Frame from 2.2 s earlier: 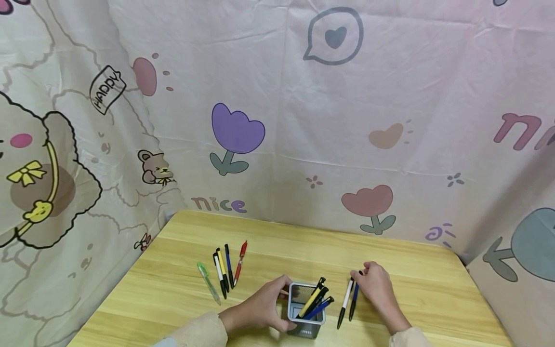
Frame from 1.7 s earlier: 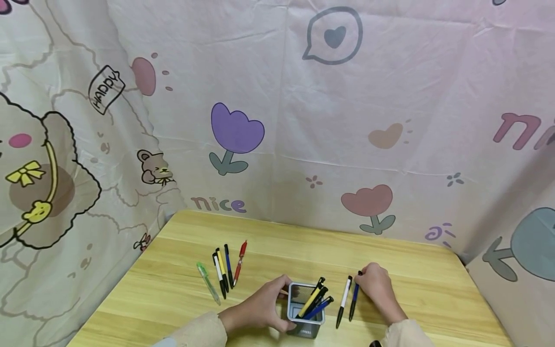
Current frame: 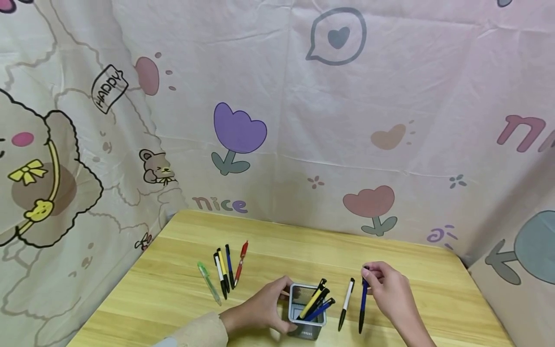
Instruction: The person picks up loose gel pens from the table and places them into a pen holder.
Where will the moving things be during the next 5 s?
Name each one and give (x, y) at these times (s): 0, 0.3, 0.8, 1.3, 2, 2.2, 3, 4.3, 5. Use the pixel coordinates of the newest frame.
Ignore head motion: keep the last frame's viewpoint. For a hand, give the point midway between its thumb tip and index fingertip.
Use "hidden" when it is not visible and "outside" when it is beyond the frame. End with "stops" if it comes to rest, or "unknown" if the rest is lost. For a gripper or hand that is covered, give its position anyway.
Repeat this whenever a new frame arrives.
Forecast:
blue pen with black grip: (363, 300) (358, 293) (349, 293) (341, 296) (325, 313) (321, 315) stops
right hand: (361, 273) (361, 267) (358, 270) (353, 280) (335, 304) (331, 310) (324, 313) (343, 282) (348, 285)

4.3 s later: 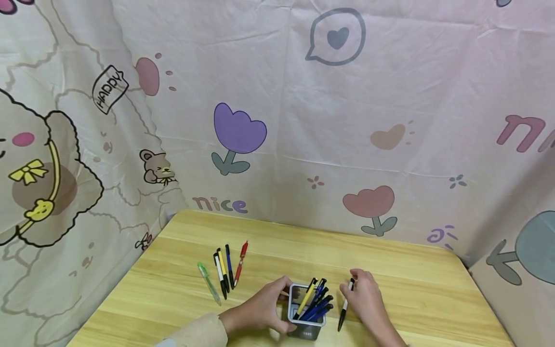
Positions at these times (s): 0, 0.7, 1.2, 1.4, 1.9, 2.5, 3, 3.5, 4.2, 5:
white pen with black grip: (346, 304) (345, 303) (355, 310) (356, 310) (354, 301) (351, 291) (344, 287) (336, 294) (323, 310) (317, 314)
right hand: (343, 282) (347, 285) (347, 292) (347, 288) (348, 274) (356, 260) (353, 263) (344, 278) (328, 299) (320, 308)

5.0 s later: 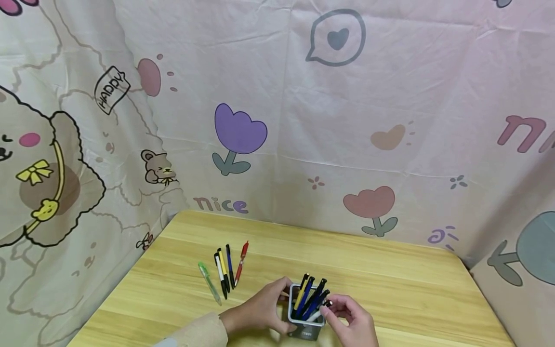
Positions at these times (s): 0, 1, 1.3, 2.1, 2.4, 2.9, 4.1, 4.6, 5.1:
green translucent pen: (209, 283) (209, 283) (209, 283) (209, 283) (209, 283) hidden (203, 270) (206, 263) (214, 267)
left hand: (292, 315) (291, 315) (291, 316) (279, 307) (256, 284) (220, 269) (196, 276) (197, 272) (212, 254)
right hand: (320, 308) (310, 313) (306, 312) stops

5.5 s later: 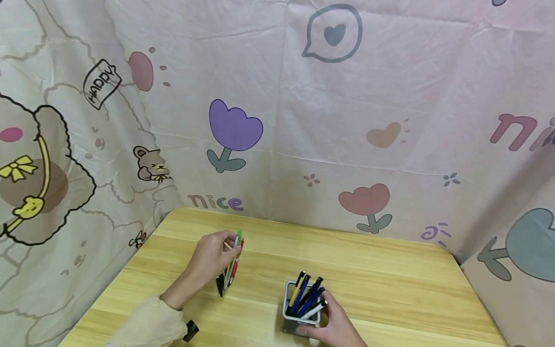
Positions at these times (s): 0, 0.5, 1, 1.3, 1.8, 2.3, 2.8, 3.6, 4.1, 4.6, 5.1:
green translucent pen: (232, 260) (260, 260) (284, 272) (296, 277) (303, 293) (309, 299) stops
white pen with black grip: (219, 286) (219, 286) (219, 286) (219, 286) (219, 286) (219, 286) (219, 286) (219, 286) (219, 286) (219, 286) (216, 271)
left hand: (231, 247) (259, 253) (284, 269) (296, 279) (303, 294) (308, 303) (307, 305) (275, 259) (240, 238) (215, 247) (206, 266)

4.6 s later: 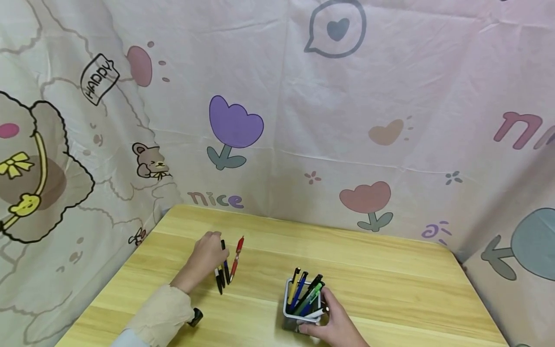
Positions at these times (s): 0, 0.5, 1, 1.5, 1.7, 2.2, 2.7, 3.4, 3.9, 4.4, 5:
white pen with black grip: (218, 276) (216, 273) (215, 275) (203, 277) (203, 277) (207, 267) (224, 259) (243, 260) (257, 259) (270, 267) (289, 273)
left hand: (215, 245) (206, 264) (205, 265) (201, 265) (202, 265) (209, 254) (227, 243) (247, 248) (260, 250) (274, 255) (291, 265)

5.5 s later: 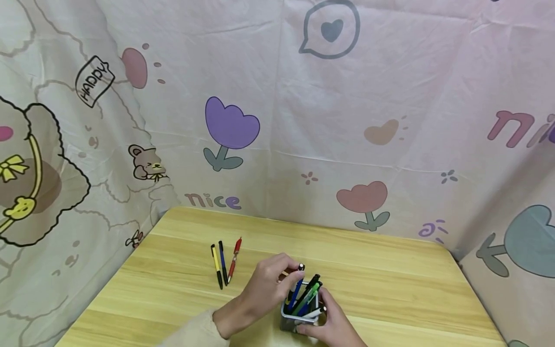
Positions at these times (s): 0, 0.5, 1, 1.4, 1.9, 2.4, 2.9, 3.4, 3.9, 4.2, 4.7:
yellow pen with black grip: (217, 266) (217, 266) (217, 266) (217, 266) (217, 266) (217, 266) (217, 266) (217, 266) (211, 273) (207, 274) (200, 274)
left hand: (298, 277) (297, 285) (303, 285) (303, 285) (289, 271) (251, 247) (226, 244) (210, 257) (207, 260) stops

